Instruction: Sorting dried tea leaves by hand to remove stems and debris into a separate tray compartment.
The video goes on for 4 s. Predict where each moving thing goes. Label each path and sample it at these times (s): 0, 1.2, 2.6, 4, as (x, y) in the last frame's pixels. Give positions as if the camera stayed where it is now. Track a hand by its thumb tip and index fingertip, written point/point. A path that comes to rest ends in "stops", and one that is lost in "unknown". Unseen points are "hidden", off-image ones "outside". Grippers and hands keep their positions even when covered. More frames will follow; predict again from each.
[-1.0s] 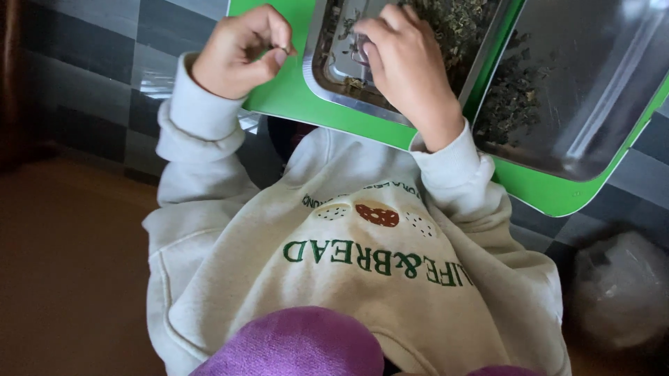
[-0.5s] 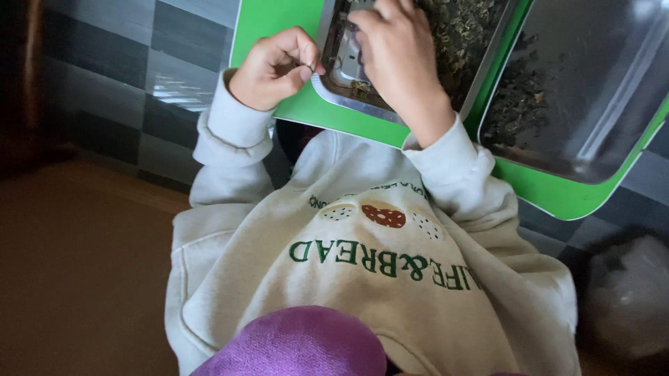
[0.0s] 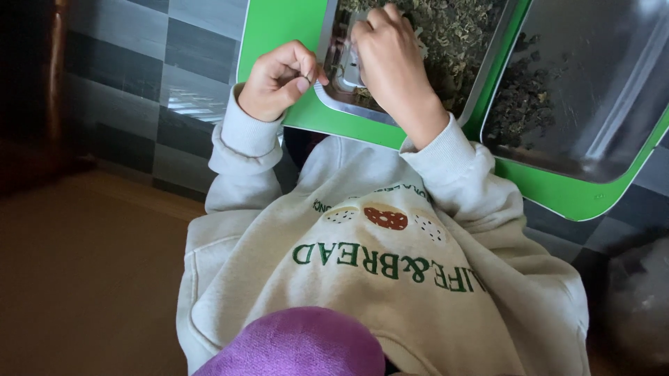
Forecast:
left hand: (309, 77)/(307, 79) (504, 99)/(513, 76) (356, 89)/(352, 86) (355, 91)/(350, 86)
right hand: (370, 46)/(363, 44) (598, 124)/(591, 113) (536, 99)/(531, 95) (523, 99)/(530, 92)

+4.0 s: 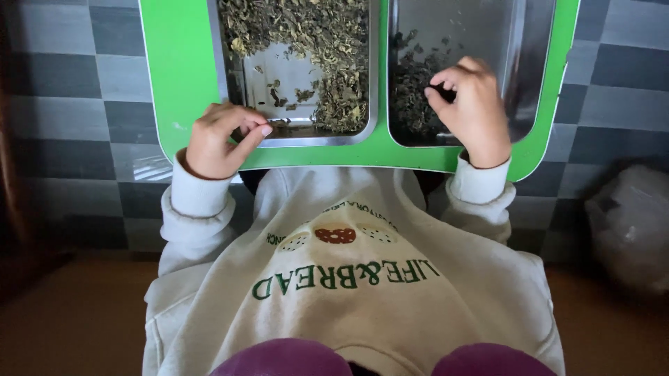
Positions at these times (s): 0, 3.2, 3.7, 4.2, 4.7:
left hand: (269, 129)/(264, 126) (275, 105)/(278, 91) (324, 112)/(317, 93) (250, 110)/(248, 90) (252, 90)/(253, 85)

